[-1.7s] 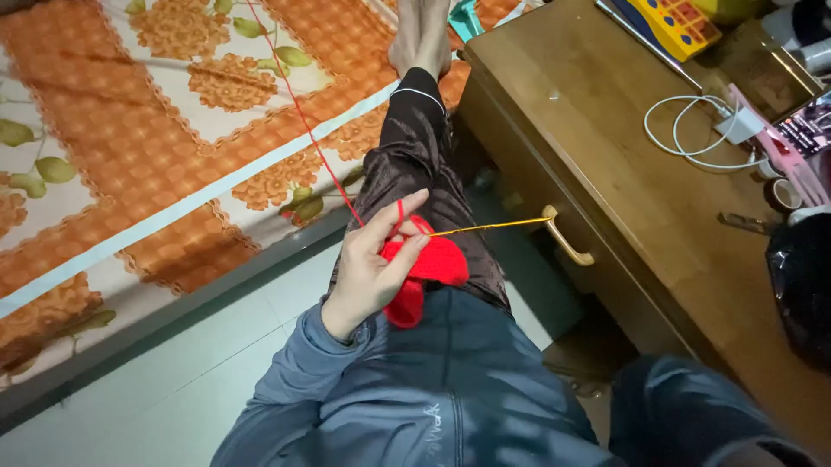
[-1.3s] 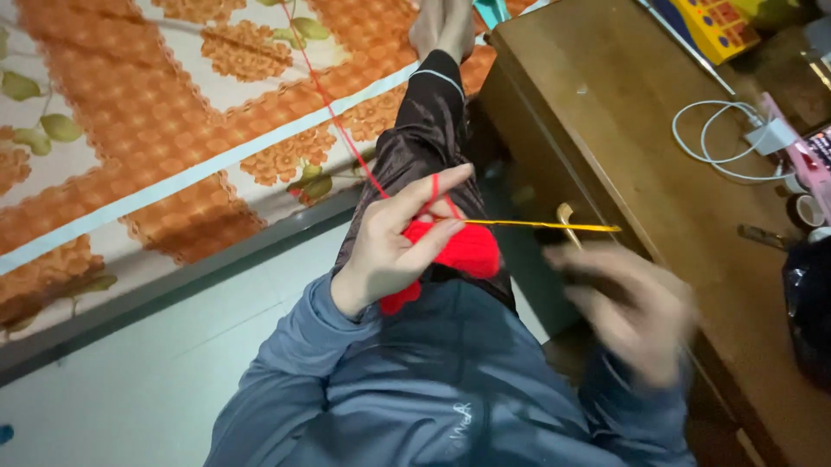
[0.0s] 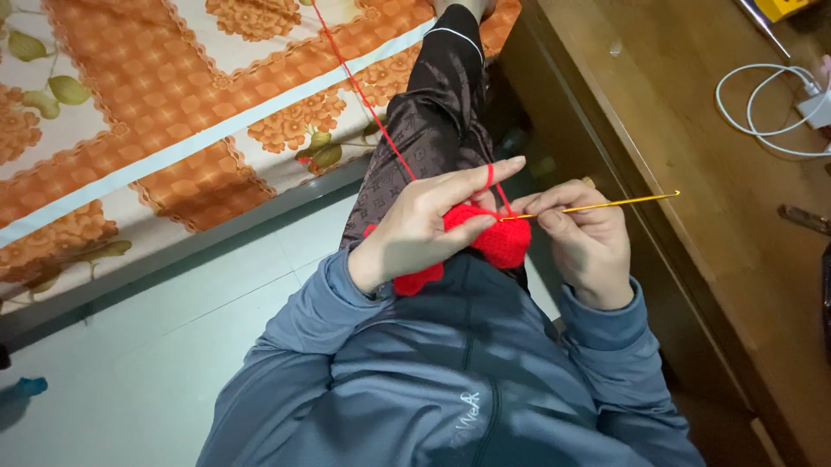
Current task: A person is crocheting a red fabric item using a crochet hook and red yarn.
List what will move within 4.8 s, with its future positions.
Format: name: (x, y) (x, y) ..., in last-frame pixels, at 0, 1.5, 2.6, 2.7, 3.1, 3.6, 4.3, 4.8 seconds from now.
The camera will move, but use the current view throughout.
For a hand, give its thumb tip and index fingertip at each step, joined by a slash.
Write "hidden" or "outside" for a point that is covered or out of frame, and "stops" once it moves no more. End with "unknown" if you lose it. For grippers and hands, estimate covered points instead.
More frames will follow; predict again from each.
red crocheted fabric with yarn: (480, 239) (484, 243) (510, 226) (507, 222) (489, 229) (483, 242) (487, 216) (491, 210)
gold crochet hook: (590, 206) (566, 271) (557, 194) (580, 201) (601, 229) (622, 218) (580, 192) (579, 189)
left hand: (496, 219)/(515, 162) (514, 213)/(515, 153) (507, 199)/(507, 172) (510, 199)/(508, 156) (515, 212)/(516, 149) (507, 223)/(527, 167) (504, 192)/(517, 149) (496, 181)/(505, 143)
right hand: (543, 212)/(536, 208) (519, 227)/(535, 223) (560, 193)/(547, 180) (561, 197)/(547, 188) (538, 214)/(534, 204) (558, 214)/(544, 217) (522, 216)/(522, 183) (522, 207)/(538, 195)

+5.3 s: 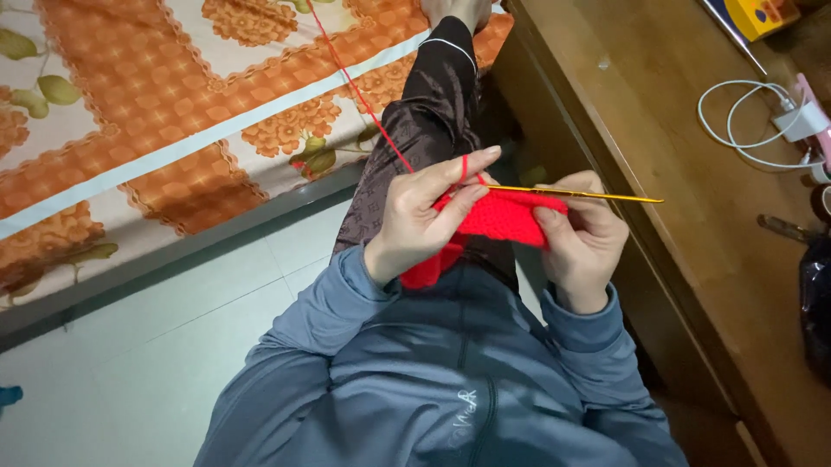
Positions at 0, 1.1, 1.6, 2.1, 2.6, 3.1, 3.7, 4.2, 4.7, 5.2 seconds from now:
red crocheted fabric with yarn: (491, 218) (484, 218) (493, 235) (495, 226) (488, 236) (488, 236) (481, 222) (484, 221) (489, 237) (490, 232)
gold crochet hook: (571, 193) (568, 199) (583, 223) (595, 213) (572, 228) (580, 232) (570, 208) (563, 202) (572, 209) (581, 215)
left hand: (489, 187)/(498, 152) (486, 172)/(501, 136) (514, 208)/(529, 163) (467, 185)/(504, 135) (504, 206)/(518, 132) (507, 202)/(516, 129) (493, 193)/(495, 119) (490, 189)/(488, 115) (496, 218)/(514, 143) (498, 235)/(508, 145)
right hand: (539, 207)/(543, 195) (540, 211)/(543, 197) (524, 211)/(527, 199) (545, 209)/(550, 201) (525, 219)/(525, 210) (526, 218)/(522, 209) (524, 208)/(534, 189) (534, 221)/(549, 178) (526, 210)/(533, 203) (531, 214)/(537, 210)

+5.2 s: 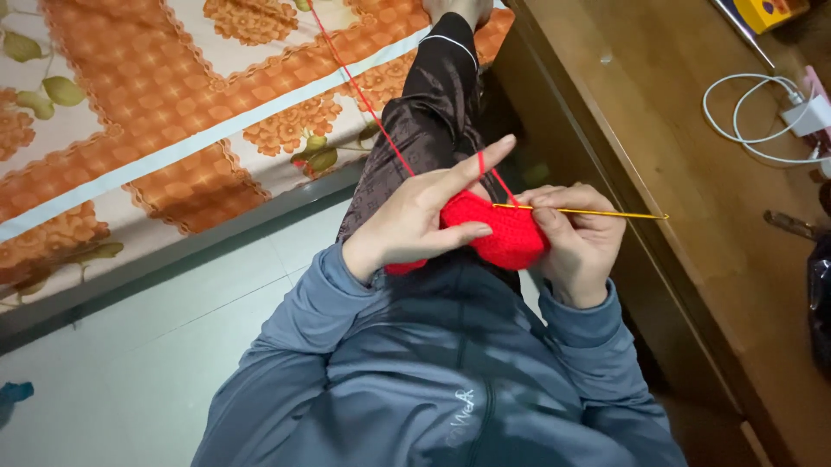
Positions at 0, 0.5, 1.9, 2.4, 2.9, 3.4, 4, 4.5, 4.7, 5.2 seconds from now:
red crocheted fabric with yarn: (488, 230) (483, 239) (481, 231) (482, 235) (492, 226) (497, 232) (489, 237) (484, 246) stops
gold crochet hook: (580, 211) (577, 207) (555, 250) (583, 262) (579, 220) (548, 188) (601, 224) (621, 227) (622, 226) (621, 242)
left hand: (495, 232)/(505, 141) (499, 228)/(506, 148) (503, 206)/(493, 132) (505, 209)/(501, 141) (511, 200)/(511, 154) (501, 199)/(508, 172) (505, 208)/(505, 146) (501, 218)/(519, 169) (501, 218)/(519, 171) (503, 222)/(527, 174)
right hand: (530, 211)/(536, 206) (534, 211)/(534, 209) (516, 216)/(514, 209) (535, 226)/(525, 229) (544, 206)/(539, 201) (552, 195)/(536, 183) (545, 213)/(539, 204) (571, 220)/(548, 219) (571, 220)/(550, 222) (561, 231)/(546, 227)

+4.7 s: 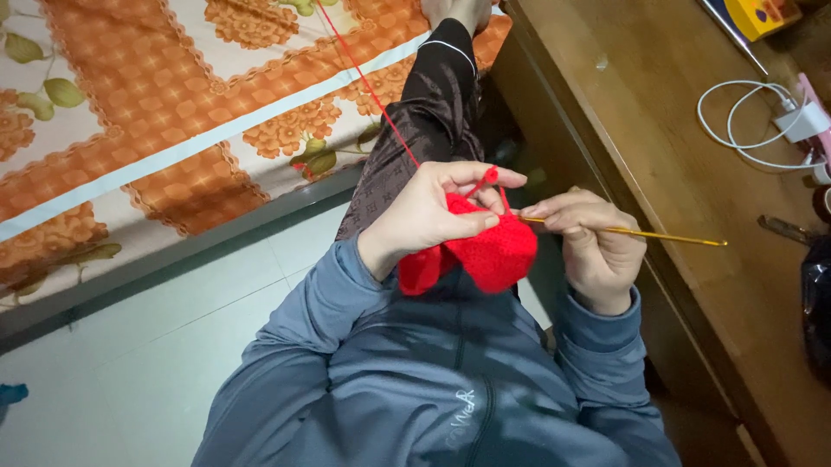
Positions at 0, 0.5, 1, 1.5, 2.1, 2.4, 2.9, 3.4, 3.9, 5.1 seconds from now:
red crocheted fabric with yarn: (483, 249) (484, 255) (483, 234) (495, 237) (491, 244) (490, 244) (493, 242) (487, 246) (486, 244) (500, 240)
gold crochet hook: (619, 231) (619, 246) (581, 217) (579, 205) (601, 209) (610, 212) (615, 231) (557, 262) (606, 269) (582, 220)
left hand: (500, 222)/(518, 175) (501, 226)/(526, 178) (513, 215)/(524, 172) (504, 222)/(513, 168) (507, 222)/(513, 173) (507, 222)/(516, 172) (504, 216)/(516, 170) (515, 213)/(513, 160) (506, 214)/(512, 176) (508, 219)/(509, 176)
right hand: (569, 224)/(548, 226) (559, 235)/(545, 231) (552, 214)/(536, 215) (559, 199)/(541, 204) (570, 210)/(552, 214) (576, 214)/(559, 215) (556, 220)/(547, 217) (520, 220)/(525, 221) (571, 243)/(550, 243) (571, 219)/(556, 210)

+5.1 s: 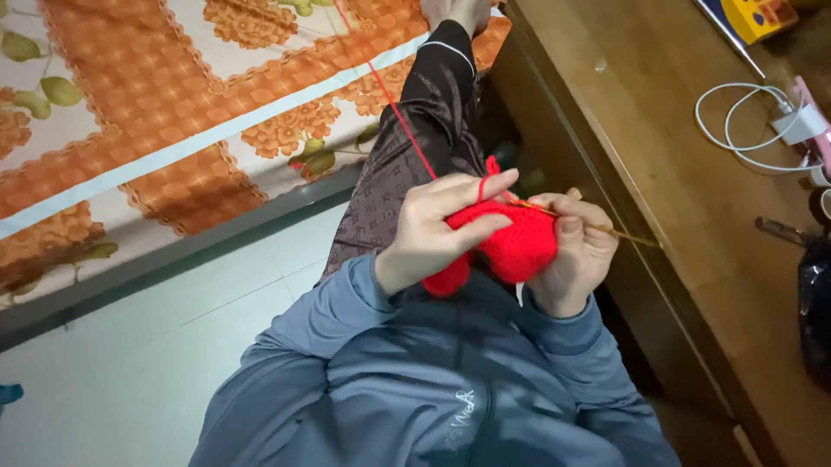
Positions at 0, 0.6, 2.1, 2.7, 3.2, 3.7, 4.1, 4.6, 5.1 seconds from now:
red crocheted fabric with yarn: (500, 241) (484, 240) (483, 226) (495, 245) stops
gold crochet hook: (582, 222) (594, 240) (584, 219) (576, 213) (590, 210) (612, 213) (621, 222) (614, 251) (590, 201)
left hand: (509, 220)/(510, 177) (510, 220)/(513, 168) (521, 213)/(534, 179) (488, 210)/(514, 191) (512, 224)/(524, 175) (507, 223)/(520, 175) (508, 222)/(524, 179) (508, 217)/(526, 181) (506, 215)/(520, 173)
right hand: (571, 220)/(556, 212) (548, 231)/(540, 219) (558, 214)/(546, 215) (557, 209)/(543, 211) (570, 211)/(550, 215) (586, 213)/(567, 218) (586, 217)/(570, 220) (558, 230)/(550, 230) (576, 199)/(561, 206)

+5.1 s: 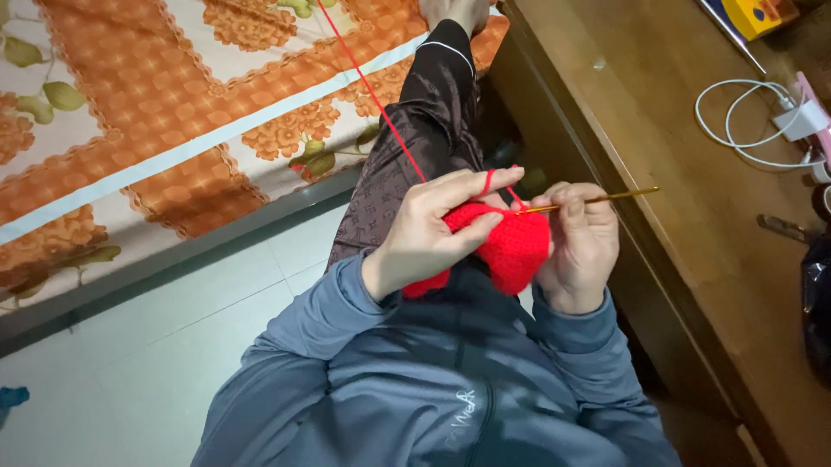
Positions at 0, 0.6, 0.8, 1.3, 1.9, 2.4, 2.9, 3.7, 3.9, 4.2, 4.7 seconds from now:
red crocheted fabric with yarn: (493, 244) (493, 244) (493, 244) (492, 241) (489, 238) (488, 241) (496, 236) (499, 242) (510, 239) (510, 249) (500, 244)
gold crochet hook: (588, 200) (596, 210) (604, 212) (618, 241) (561, 269) (587, 280) (589, 223) (583, 213) (597, 214) (574, 203) (589, 221)
left hand: (503, 214)/(516, 172) (502, 217)/(519, 172) (498, 215)/(516, 171) (499, 217)/(516, 177) (511, 212)/(511, 160) (503, 207)/(509, 174) (514, 213)/(528, 185) (508, 222)/(521, 194) (525, 229)/(528, 209) (504, 231)/(522, 212) (453, 200)/(473, 203)
right hand: (574, 197)/(559, 205) (573, 208)/(558, 206) (571, 211)/(559, 206) (560, 222)/(550, 222) (527, 225)/(526, 228) (552, 252)/(543, 249) (565, 220)/(556, 214) (568, 206)/(555, 201) (582, 205)/(568, 196) (588, 206)/(575, 194) (576, 217)/(563, 213)

